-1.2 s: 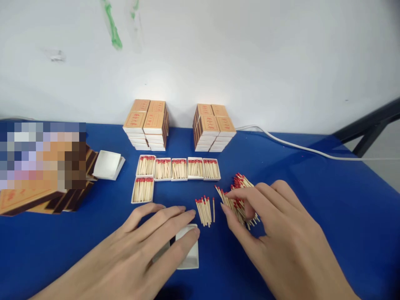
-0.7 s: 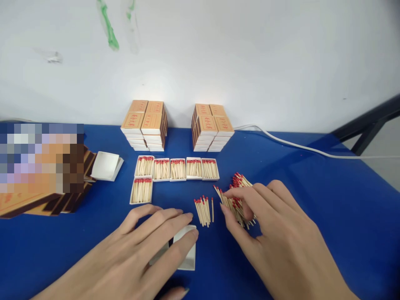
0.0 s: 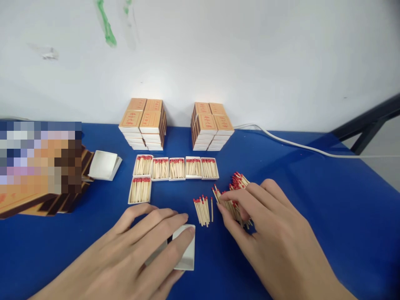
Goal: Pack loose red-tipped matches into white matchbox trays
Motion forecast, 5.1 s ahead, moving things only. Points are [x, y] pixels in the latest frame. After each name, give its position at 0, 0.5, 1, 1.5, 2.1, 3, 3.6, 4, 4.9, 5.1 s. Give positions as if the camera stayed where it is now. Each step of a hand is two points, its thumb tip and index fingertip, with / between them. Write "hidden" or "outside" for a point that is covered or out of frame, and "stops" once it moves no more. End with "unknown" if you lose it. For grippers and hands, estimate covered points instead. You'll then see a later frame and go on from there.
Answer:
red-tipped match: [216, 195] [215, 195] [213, 197] [213, 199] [213, 206] [213, 209] [213, 209] [213, 209] hidden hidden
red-tipped match: hidden [218, 195] [218, 195] [218, 195] [218, 195] [218, 195] [218, 195] [216, 199] [216, 206] [215, 209]
left hand: [182, 257]/[196, 235] [182, 254]/[195, 235] [180, 256]/[196, 236] [176, 256]/[196, 233] [175, 255]/[196, 232] [177, 256]/[196, 231] [181, 261]/[196, 231] [178, 260]/[195, 233] [175, 255]/[195, 230] [176, 253]/[198, 228]
right hand: [229, 200]/[226, 210] [228, 199]/[227, 211] [229, 199]/[226, 211] [226, 202]/[229, 216] [226, 210]/[231, 225] [228, 194]/[231, 205] [224, 195]/[228, 203] [229, 202]/[234, 216] [228, 202]/[234, 222] [222, 204]/[228, 224]

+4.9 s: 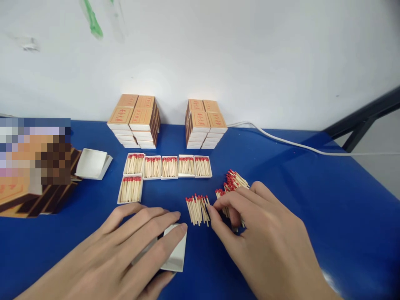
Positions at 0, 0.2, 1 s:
right hand: [220, 201]/[225, 221] [214, 204]/[219, 223] [235, 201]/[231, 206]

